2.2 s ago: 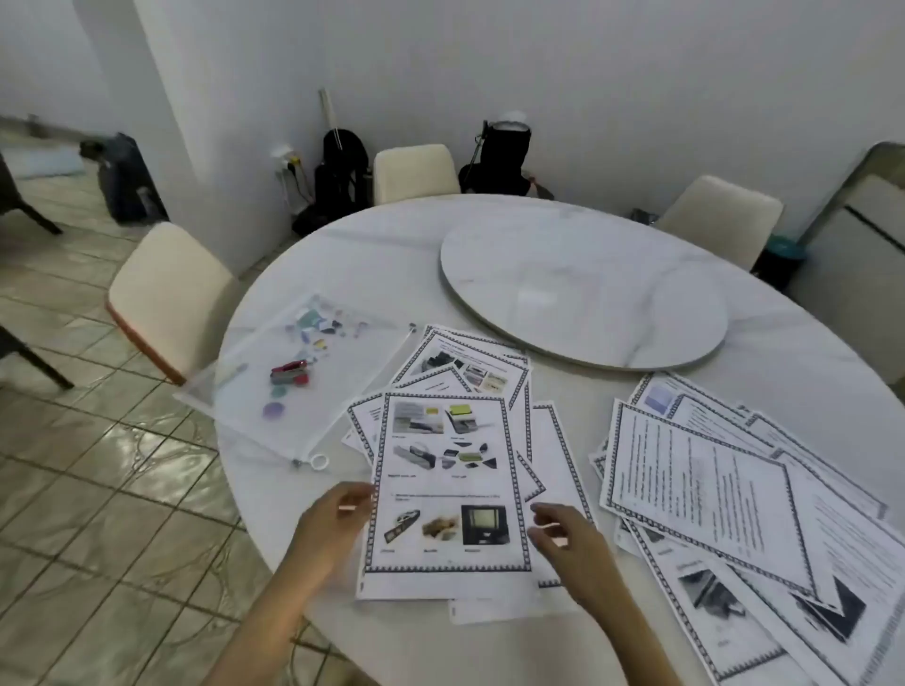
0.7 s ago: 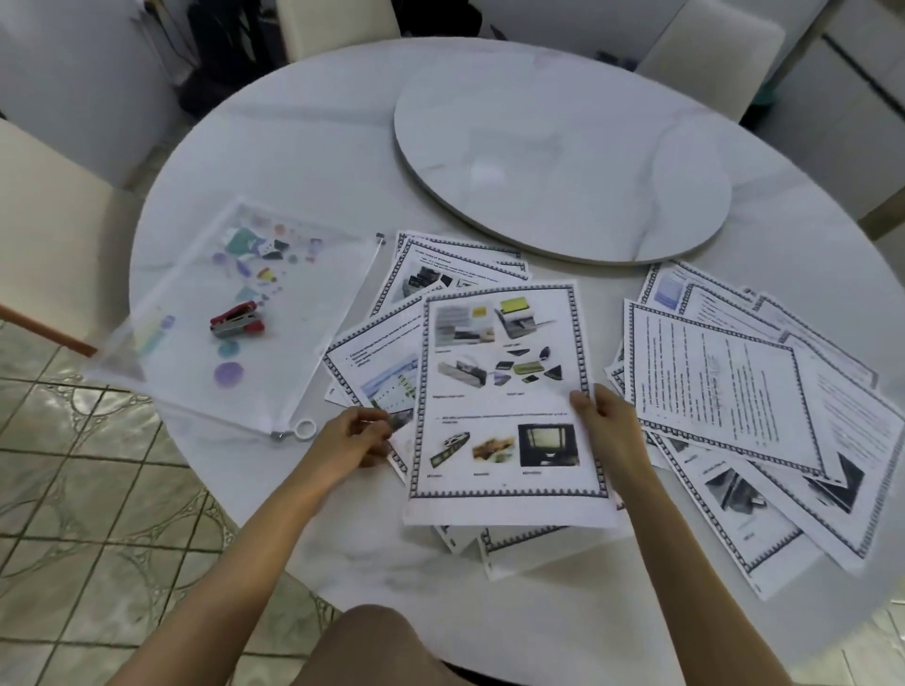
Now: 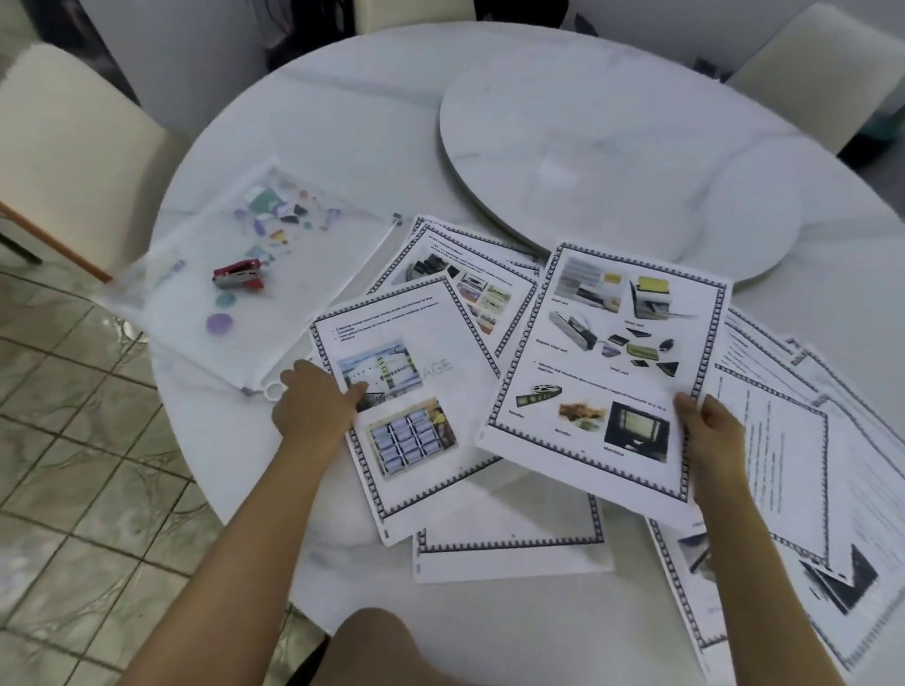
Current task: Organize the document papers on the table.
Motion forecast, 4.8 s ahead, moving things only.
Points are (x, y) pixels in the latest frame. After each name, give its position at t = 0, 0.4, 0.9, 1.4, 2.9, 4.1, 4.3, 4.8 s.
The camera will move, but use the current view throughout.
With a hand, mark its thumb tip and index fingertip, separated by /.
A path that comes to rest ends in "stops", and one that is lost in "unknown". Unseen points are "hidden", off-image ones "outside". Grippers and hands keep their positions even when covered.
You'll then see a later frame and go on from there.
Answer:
sheet with card reader and microfilm pictures: (611, 371) (610, 383) (587, 393) (508, 403) (639, 376) (615, 391) (619, 381) (517, 283)
sheet with two blue pictures: (410, 396) (416, 420) (405, 422) (380, 423) hidden hidden hidden hidden
sheet with cassette and colourful card pictures: (467, 283) (467, 283) (467, 283) (467, 283) (467, 283) (425, 323) (428, 320) (431, 202)
left hand: (363, 380)/(306, 374) (353, 396)/(308, 381) (346, 399)/(314, 384) (355, 373)/(352, 356) (372, 386)/(385, 372) (368, 327)/(340, 302) (358, 305)/(354, 292) (377, 271)/(387, 259)
right hand: (682, 394)/(670, 396) (677, 400)/(666, 408) (657, 405)/(645, 412) (578, 402)/(568, 403) (697, 402)/(690, 396) (666, 426)/(665, 425) (662, 419)/(663, 411) (578, 330)/(570, 325)

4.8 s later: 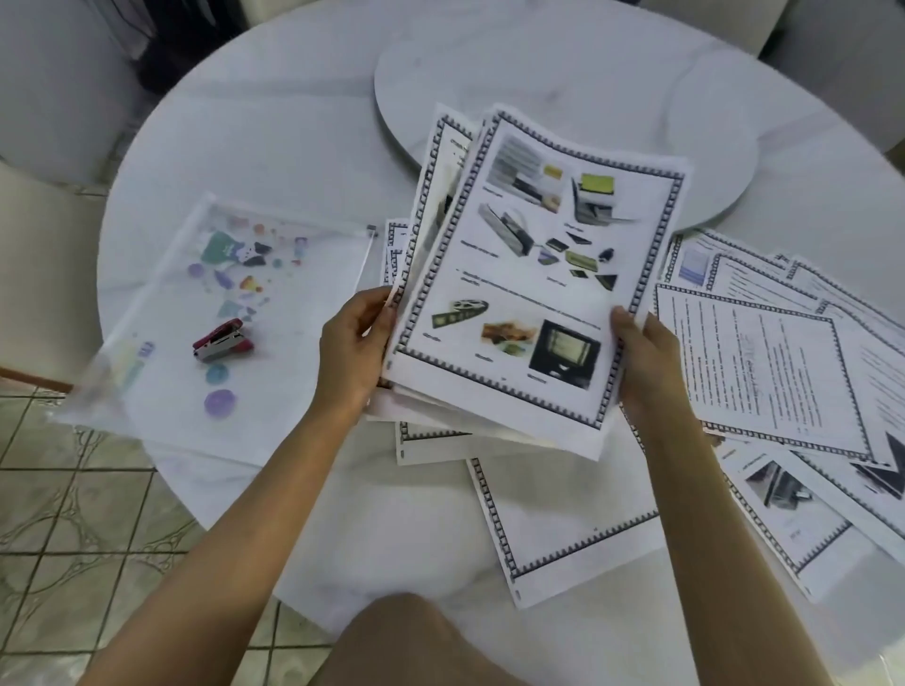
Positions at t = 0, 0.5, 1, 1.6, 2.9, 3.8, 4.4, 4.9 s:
sheet with card reader and microfilm pictures: (537, 276) (543, 225) (606, 318) (666, 325) (582, 359) (641, 400) (620, 403) (618, 391)
sheet with cassette and colourful card pictures: (428, 212) (471, 120) hidden hidden hidden hidden hidden hidden
sheet with blue-headed table: (431, 436) (431, 436) (461, 348) (485, 346) hidden hidden hidden hidden
sheet full of bulleted text: hidden hidden (438, 235) (438, 235) (438, 235) (438, 235) (440, 314) (391, 267)
left hand: (392, 304)/(397, 287) (422, 272)/(428, 258) (418, 363)/(390, 342) (430, 374)/(383, 354) (497, 375)/(492, 361) (435, 429)/(438, 412) (394, 343)/(355, 336) (328, 288)/(337, 306)
right hand: (615, 310)/(603, 305) (593, 283)/(581, 277) (666, 332)/(659, 319) (719, 347)/(712, 335) (633, 368)/(628, 357) (705, 377)/(694, 369) (693, 388)/(700, 372) (696, 387)/(697, 372)

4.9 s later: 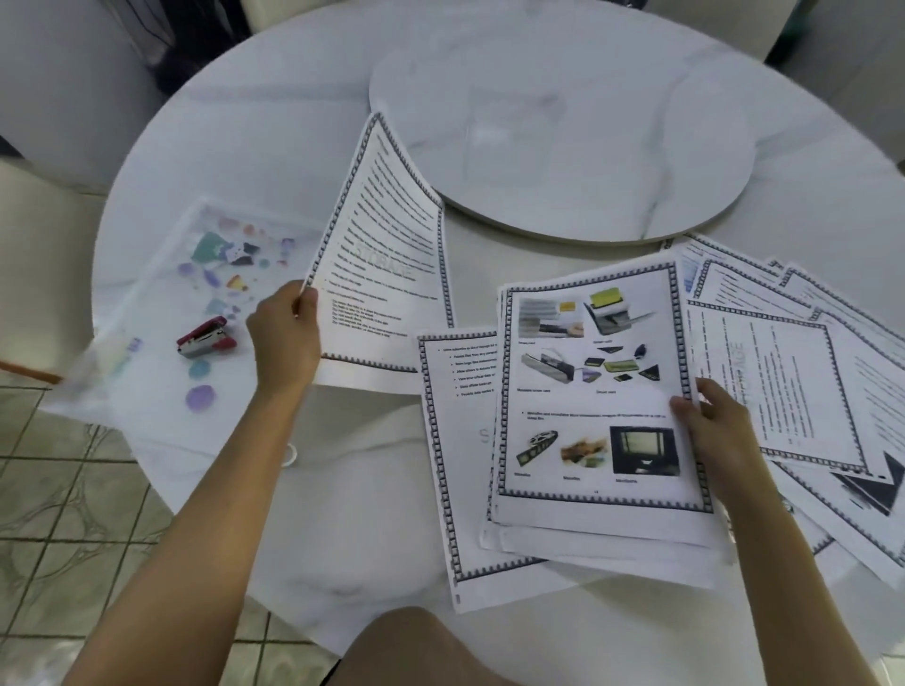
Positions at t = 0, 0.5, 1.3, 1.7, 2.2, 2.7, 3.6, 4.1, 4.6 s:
sheet with card reader and microfilm pictures: (597, 396) (630, 350) (470, 338) (455, 377) (488, 315) (543, 354) (557, 420) (552, 415) (548, 354)
sheet full of bulleted text: (379, 269) (304, 211) hidden hidden hidden hidden hidden hidden hidden
mostly blank STORAGE sheet with short bullet list: (464, 453) (464, 453) (464, 453) (464, 453) (464, 453) (517, 551) (533, 596) (537, 596) hidden
left hand: (301, 288)/(312, 305) (227, 269)/(245, 277) (370, 387)/(385, 400) (383, 401)/(390, 386) (397, 365)/(405, 345) (423, 398)/(427, 384) (474, 421)/(472, 413) (484, 424)/(473, 392) (477, 378)/(464, 342)
right hand: (673, 394)/(677, 379) (708, 370)/(702, 355) (547, 346)/(541, 329) (526, 372)/(519, 365) (562, 351)/(555, 348) (620, 361)/(610, 348) (622, 410)/(609, 406) (618, 415)/(609, 414) (631, 370)/(642, 340)

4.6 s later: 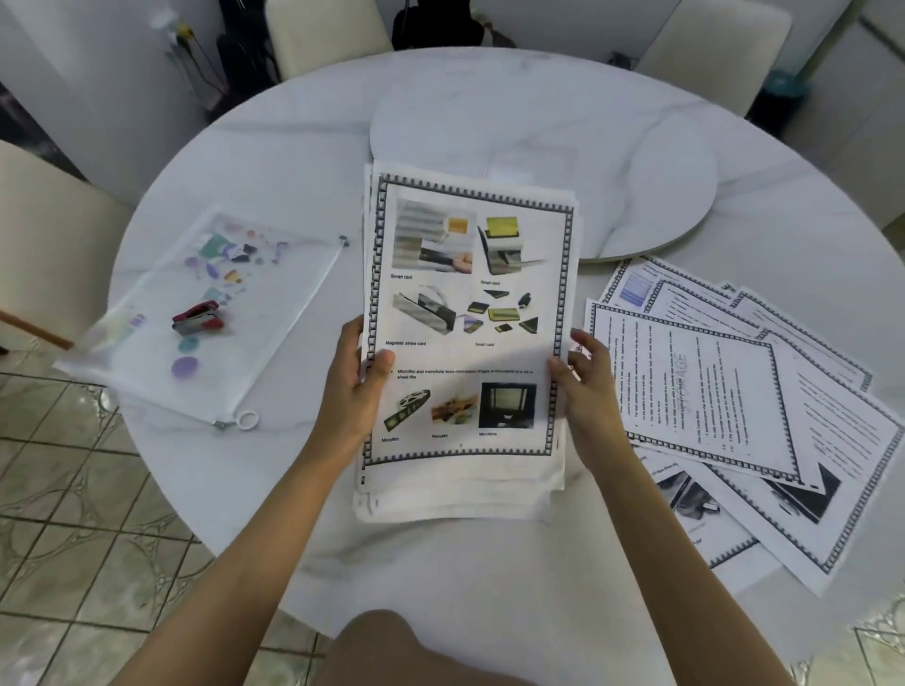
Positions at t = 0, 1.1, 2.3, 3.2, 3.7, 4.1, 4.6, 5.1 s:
sheet with card reader and microfilm pictures: (470, 332) (377, 360) (330, 404) (327, 346) (338, 388) (383, 430) (400, 422) (407, 422)
sheet with cassette and colourful card pictures: hidden hidden hidden hidden hidden (353, 414) (338, 418) (331, 417)
left hand: (396, 342)/(390, 312) (363, 369)/(368, 364) (343, 393)/(364, 395) (346, 382)/(344, 356) (331, 368)/(358, 378) (346, 408)/(348, 405) (294, 367)/(306, 380) (144, 288)/(161, 305)
right hand: (552, 357)/(565, 332) (516, 373)/(512, 375) (496, 403)/(493, 414) (501, 372)/(506, 380) (528, 381)/(520, 387) (516, 415)/(510, 417) (526, 421)/(525, 412) (531, 416)/(551, 395)

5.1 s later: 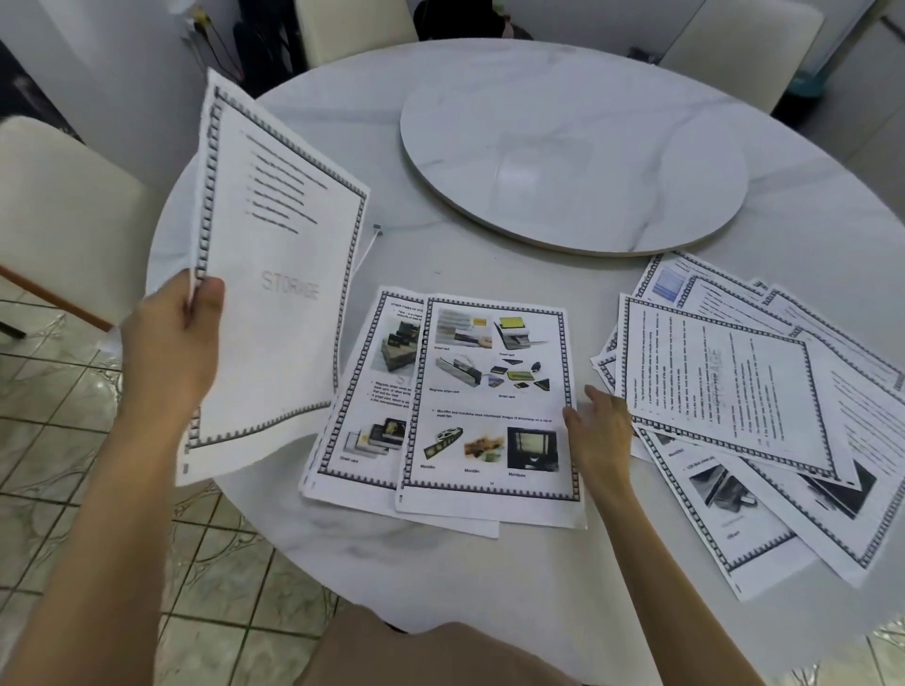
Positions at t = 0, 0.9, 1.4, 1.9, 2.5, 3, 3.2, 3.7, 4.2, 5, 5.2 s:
sheet with cassette and colourful card pictures: (375, 403) (375, 403) (375, 403) (375, 403) (375, 403) (391, 400) stops
sheet full of bulleted text: hidden hidden hidden hidden hidden hidden hidden (339, 349) (294, 310) (393, 404) (386, 430)
mostly blank STORAGE sheet with short bullet list: (276, 283) (379, 335) (403, 298) (464, 349) (519, 411) (518, 411) (518, 409) (520, 407) (540, 396) (572, 357) (532, 374)
left hand: (213, 268)/(223, 286) (339, 289)/(368, 298) (367, 278)/(404, 283) (378, 323)/(398, 328) (351, 387)/(328, 373) (356, 386)/(358, 386) (373, 371)/(371, 384) (318, 298)/(318, 279) (291, 210)/(312, 183) (315, 389)/(318, 373) (331, 397)/(335, 383)
right hand: (570, 407)/(588, 387) (505, 359)/(476, 372) (469, 370)/(441, 392) (532, 356)/(519, 355) (575, 412)/(571, 413) (575, 413)/(572, 410) (576, 410)/(572, 404) (580, 407)/(577, 399) (596, 401)/(593, 393) (630, 370)/(628, 363) (590, 380)/(587, 373)

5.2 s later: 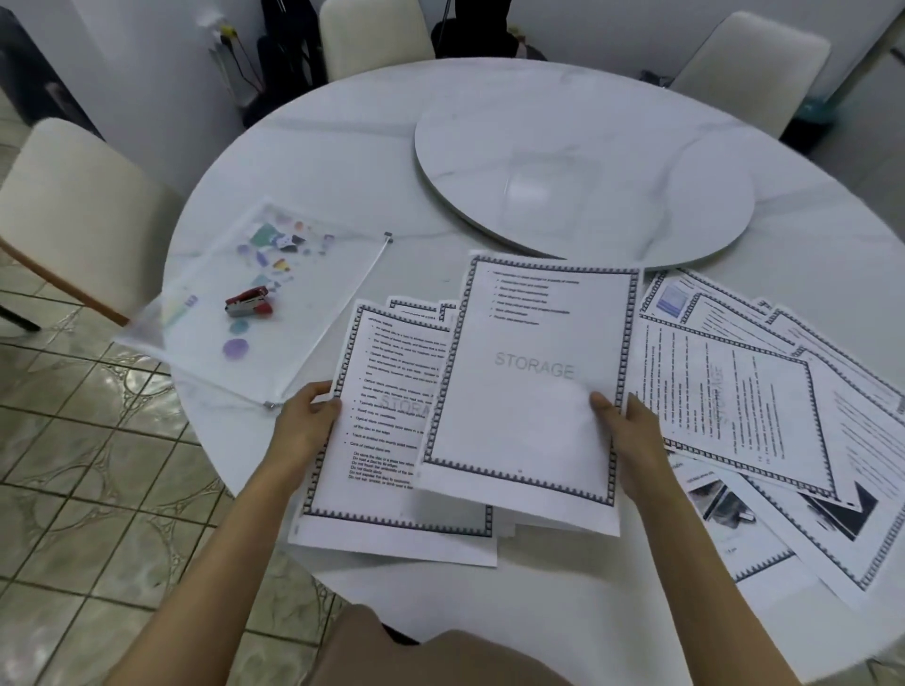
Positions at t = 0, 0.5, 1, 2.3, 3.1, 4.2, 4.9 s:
sheet with cassette and colourful card pictures: (397, 394) (397, 394) (397, 394) (397, 394) (397, 394) (405, 398) (404, 357)
mostly blank STORAGE sheet with short bullet list: (534, 382) (455, 435) (483, 364) (482, 333) (497, 411) (512, 411) (521, 405)
left hand: (337, 397)/(341, 383) (390, 399)/(395, 390) (422, 328)/(437, 317) (424, 306)/(447, 299) (352, 391)/(350, 379) (371, 385)/(381, 382) (358, 323)/(359, 334)
right hand: (592, 390)/(589, 383) (513, 428)/(509, 421) (536, 391)/(534, 402) (529, 375)/(516, 376) (563, 413)/(552, 417) (576, 427)/(567, 417) (585, 421)/(579, 409)

